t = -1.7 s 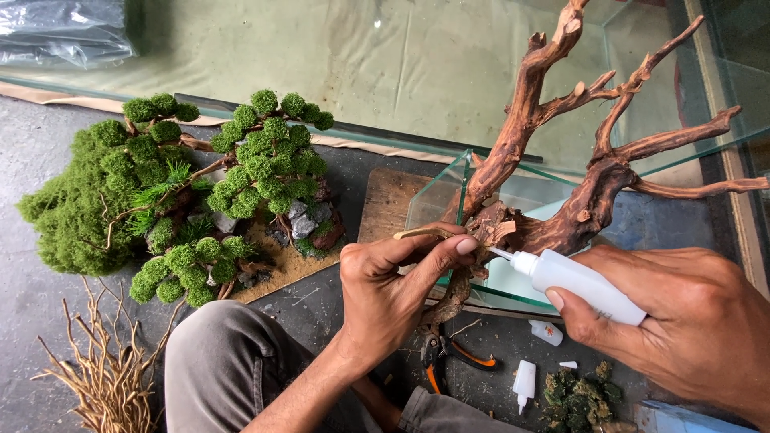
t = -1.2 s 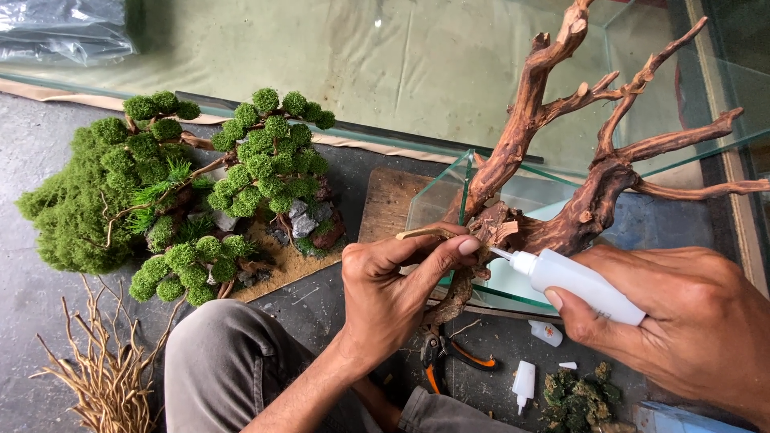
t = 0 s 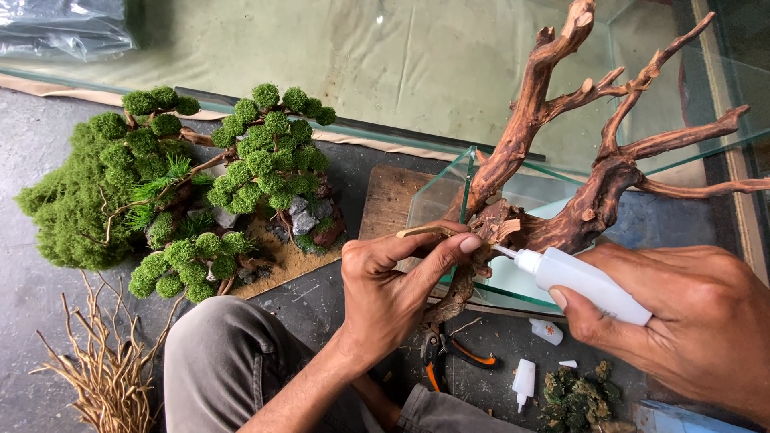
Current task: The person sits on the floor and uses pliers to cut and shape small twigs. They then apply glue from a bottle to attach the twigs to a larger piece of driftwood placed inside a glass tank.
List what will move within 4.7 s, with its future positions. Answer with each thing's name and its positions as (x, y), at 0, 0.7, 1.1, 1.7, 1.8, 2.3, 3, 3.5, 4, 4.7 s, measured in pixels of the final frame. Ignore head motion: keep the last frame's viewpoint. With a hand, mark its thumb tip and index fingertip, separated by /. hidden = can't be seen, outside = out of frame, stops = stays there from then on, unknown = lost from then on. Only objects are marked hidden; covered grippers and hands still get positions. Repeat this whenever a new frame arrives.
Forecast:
large white glue bottle: (585, 285) (627, 276) (613, 280) (583, 242) (582, 240) (570, 238) stops
short curved brown twig: (430, 230) (436, 229) (442, 229) (446, 229) (448, 231) (453, 232) stops
left hand: (463, 245)/(471, 238) (469, 245)/(474, 237) (473, 246)/(478, 237) (478, 245)/(480, 239) stops
right hand: (560, 297)/(563, 273) (602, 282)/(604, 276) (599, 280)/(599, 278) (562, 261)/(554, 243) (563, 257)/(555, 232) (555, 256)/(539, 221) (551, 260)/(538, 227) stops

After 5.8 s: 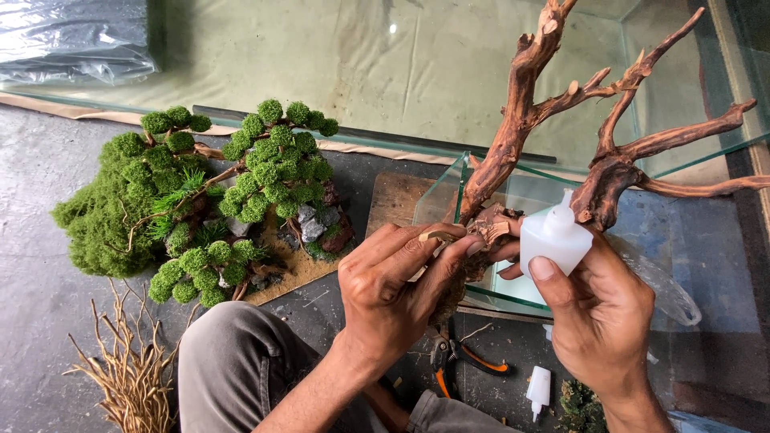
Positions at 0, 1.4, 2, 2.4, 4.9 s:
large white glue bottle: (555, 242) (556, 240) (720, 307) (607, 285) (584, 274)
left hand: (465, 245)/(467, 243) (481, 260)/(453, 222) (380, 380)/(371, 345) (404, 432)/(414, 416) outside
right hand: (537, 262)/(529, 229) (539, 259)/(530, 226) (703, 316)/(713, 285) (589, 300)/(608, 280) (585, 316)/(624, 296)

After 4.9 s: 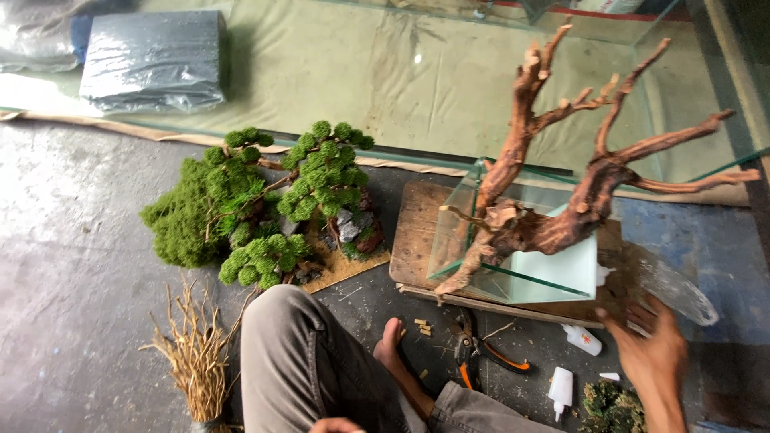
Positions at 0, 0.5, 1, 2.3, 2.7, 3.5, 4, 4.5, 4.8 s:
tied bundle of twigs: (202, 379) (202, 379) (204, 422) outside outside outside outside outside outside
left hand: (321, 426)/(343, 431) (230, 423)/(202, 417) outside outside outside outside outside outside outside/(245, 427)
right hand: (604, 313)/(643, 296) (486, 362)/(428, 354) (452, 381)/(453, 366) (485, 344)/(500, 339) outside outside outside (363, 423)/(351, 407) (415, 414)/(387, 412)

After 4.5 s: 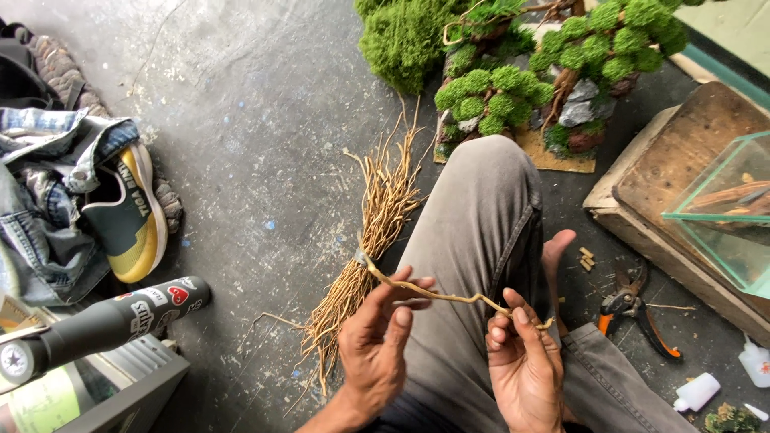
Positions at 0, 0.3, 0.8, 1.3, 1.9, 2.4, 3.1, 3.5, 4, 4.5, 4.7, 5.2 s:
long wavy pale twig: (457, 298) (489, 304) (668, 356) (680, 378) (718, 366) (723, 377) (696, 379) (684, 379) (710, 386) (749, 378) (737, 376) (721, 368)
left hand: (402, 306)/(408, 270) (453, 285)/(469, 264) (622, 358)/(631, 354) (640, 378)/(630, 392) (647, 351)/(645, 381) (670, 355)/(666, 384) (653, 360)/(641, 394) (647, 376)/(638, 408) (668, 377)/(656, 410) (672, 374)/(626, 370) (661, 371)/(619, 368) (644, 359)/(604, 359)
right hand: (521, 316)/(509, 294) (563, 335)/(525, 315) (676, 369)/(635, 332) (651, 346)/(629, 350) (718, 375)/(710, 358) (703, 366)/(704, 353) (706, 374)/(691, 377) (728, 375)/(708, 371) (689, 364)/(655, 360) (712, 386)/(697, 354) (703, 385)/(688, 352) (694, 374)/(686, 357)

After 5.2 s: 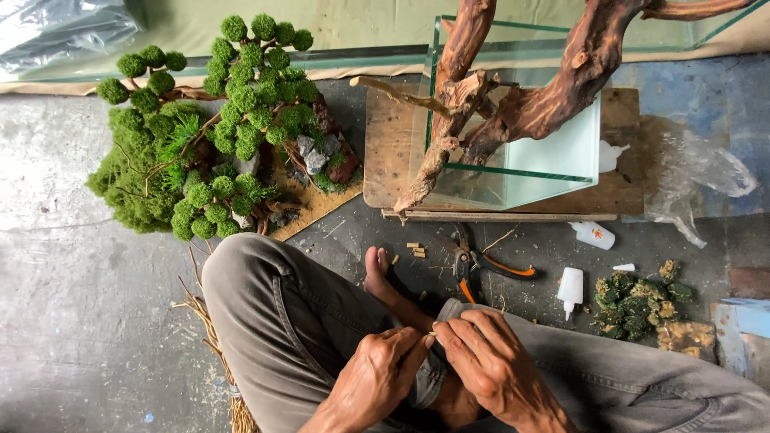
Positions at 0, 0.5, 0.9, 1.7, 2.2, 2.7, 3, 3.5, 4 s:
long wavy pale twig: (431, 334) (427, 327) (414, 331) (409, 330) (410, 321) (384, 316) (394, 320) (436, 316) (441, 324)
orange and black pliers: (472, 261) (472, 261) (472, 261) (468, 268) (467, 282) (468, 287) (511, 320) (477, 369) (473, 370)
left hand: (431, 342)/(406, 364) (427, 333)/(418, 357) (415, 338)/(415, 364) (399, 335)/(408, 371) (399, 331)/(403, 361) (377, 327)/(385, 356) (390, 322)/(399, 353) (439, 314)/(443, 345) (445, 321)/(447, 352)
right hand: (445, 339)/(438, 327) (434, 330)/(432, 316) (481, 286)/(500, 263) (459, 301)/(503, 273) (464, 310)/(499, 266) (473, 319)/(492, 272) (508, 359)/(483, 355) (473, 403)/(461, 380) (465, 397)/(460, 390)

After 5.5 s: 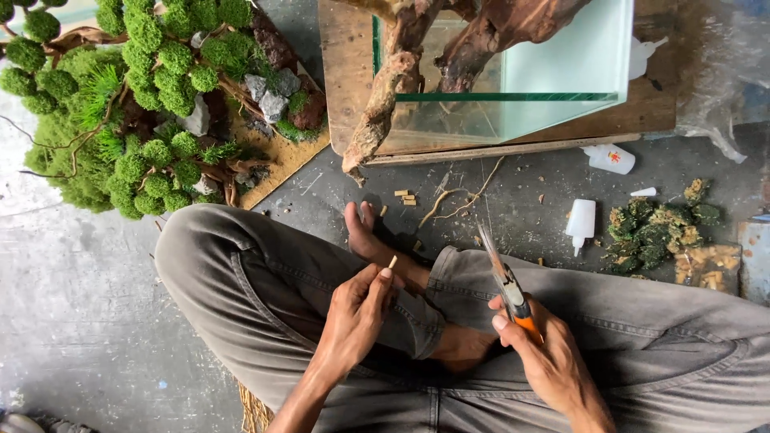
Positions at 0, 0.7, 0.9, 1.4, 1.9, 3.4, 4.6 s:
long wavy pale twig: (389, 268) (419, 289) (357, 314) (374, 311) (387, 308) hidden hidden
orange and black pliers: (511, 292) (537, 286) (548, 263) (514, 216) (499, 212) (507, 325) (510, 301)
short pale twig piece: (436, 206) (436, 206) (436, 206) (436, 206) hidden (474, 212) (484, 241)
left hand: (387, 266)/(397, 296) (419, 294)/(421, 305) (377, 272)/(381, 256) (414, 284)/(406, 292) (426, 207)/(430, 198) (471, 245)/(466, 225) (480, 268)/(479, 244)
right hand: (501, 323)/(491, 313) (523, 318)/(506, 298) (539, 293)/(544, 281) (499, 231)/(552, 220) (490, 235)/(539, 216) (495, 363)/(484, 333) (505, 332)/(481, 313)

